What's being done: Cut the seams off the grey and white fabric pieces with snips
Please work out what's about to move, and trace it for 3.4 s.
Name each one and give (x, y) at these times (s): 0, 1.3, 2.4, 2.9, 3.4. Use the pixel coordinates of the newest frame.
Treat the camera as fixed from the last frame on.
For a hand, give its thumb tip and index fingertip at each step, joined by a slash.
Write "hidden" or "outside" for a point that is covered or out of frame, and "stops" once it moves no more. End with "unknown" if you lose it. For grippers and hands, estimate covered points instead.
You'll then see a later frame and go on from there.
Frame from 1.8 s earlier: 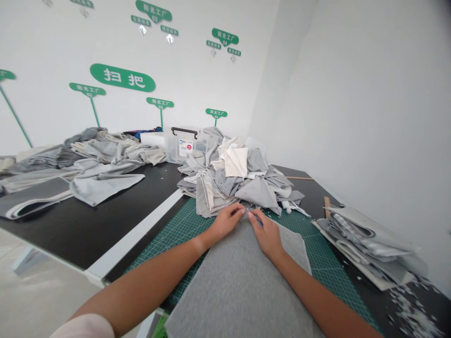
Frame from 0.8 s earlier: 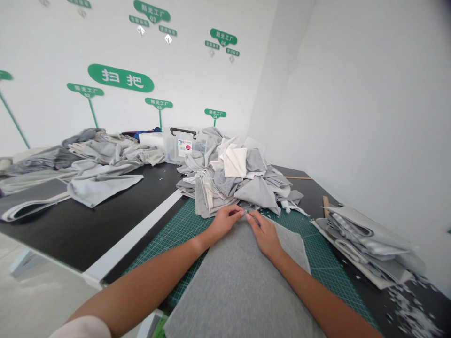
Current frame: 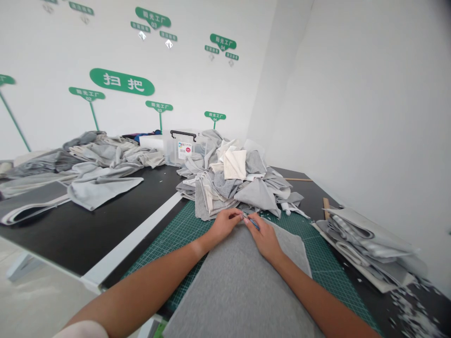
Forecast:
blue-handled snips: (252, 223) (259, 217) hidden hidden (324, 243)
grey fabric piece: (238, 289) (245, 281) (328, 235) (261, 274) (262, 279)
left hand: (244, 216)/(246, 218) (244, 217)/(245, 217) (202, 168)/(205, 170) (222, 216)/(221, 217) (225, 209)/(222, 217)

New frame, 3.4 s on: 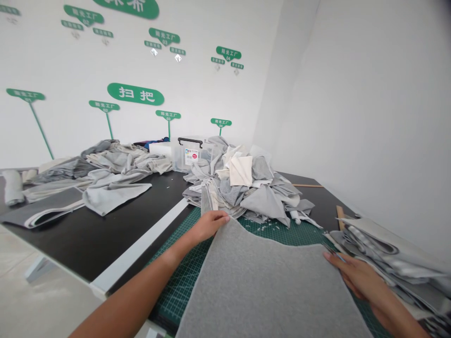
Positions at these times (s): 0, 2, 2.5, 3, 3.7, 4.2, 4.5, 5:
blue-handled snips: (340, 257) hidden (376, 328) (357, 309) (330, 261) (234, 228) (224, 236) (261, 245)
grey fabric piece: (271, 296) (269, 282) (269, 279) (274, 282) (267, 274) (237, 267) (232, 269) (226, 261)
left hand: (231, 217)/(228, 225) (195, 259)/(199, 265) (199, 253)/(203, 258) (217, 266)/(229, 261) (238, 285)/(246, 280) (221, 256)/(228, 253) (208, 245)/(210, 240) (202, 249)/(201, 239)

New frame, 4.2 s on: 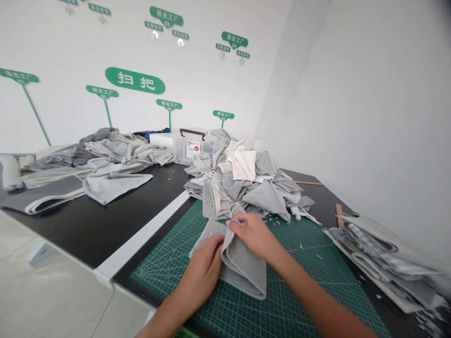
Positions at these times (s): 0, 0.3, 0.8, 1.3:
blue-handled snips: (238, 222) (228, 230) (263, 239) (259, 242)
grey fabric piece: (241, 260) (235, 261) (229, 253) (228, 262)
left hand: (226, 249)/(232, 246) (212, 237)/(213, 233) (205, 241)/(204, 231) (204, 239)/(199, 235)
right hand: (229, 221)/(240, 233) (222, 232)/(228, 241) (259, 240)/(262, 247) (252, 245)/(271, 259)

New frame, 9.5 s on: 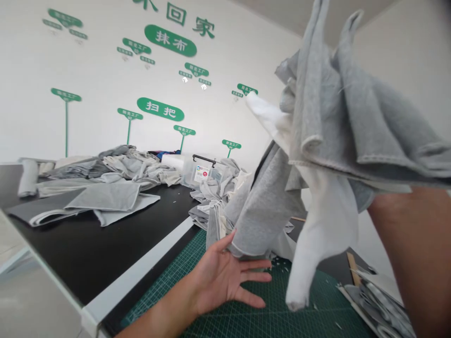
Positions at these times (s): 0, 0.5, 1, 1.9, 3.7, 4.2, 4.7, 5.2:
blue-handled snips: hidden hidden hidden (245, 250) hidden hidden (323, 288) (323, 296)
bunch of grey and white fabric pieces: hidden (191, 202) (159, 238) (164, 238) (167, 238) (169, 241) (171, 245) (171, 245)
left hand: (236, 234)/(264, 251) (157, 195)/(167, 195) (140, 230)/(133, 243) (151, 242)/(151, 241) (171, 210)/(160, 211) unknown

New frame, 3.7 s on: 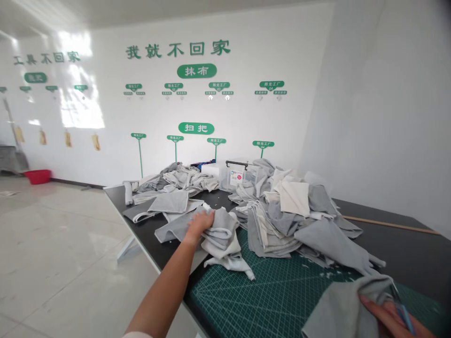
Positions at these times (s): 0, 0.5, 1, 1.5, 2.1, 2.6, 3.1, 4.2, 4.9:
blue-handled snips: hidden hidden (400, 299) (398, 307) outside (423, 321) outside (386, 313) (389, 306)
grey fabric piece: hidden hidden (346, 316) (350, 320) (362, 327) outside (319, 336) outside outside

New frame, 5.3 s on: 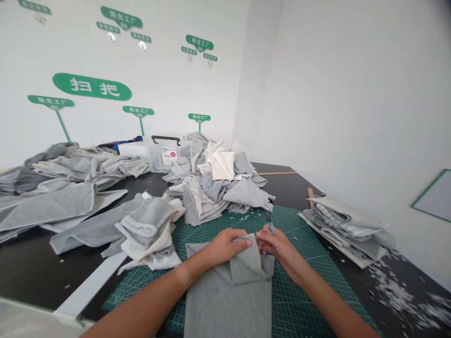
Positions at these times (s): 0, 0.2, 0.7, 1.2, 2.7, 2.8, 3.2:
blue-handled snips: (271, 225) (266, 234) (261, 228) (261, 229) hidden (264, 229) (262, 230)
left hand: (252, 243)/(251, 250) (253, 244)/(251, 251) (252, 239)/(251, 246) (247, 234)/(249, 239) stops
right hand: (256, 233)/(265, 237) (257, 234)/(266, 242) (253, 232)/(253, 235) (253, 231)/(253, 235) unknown

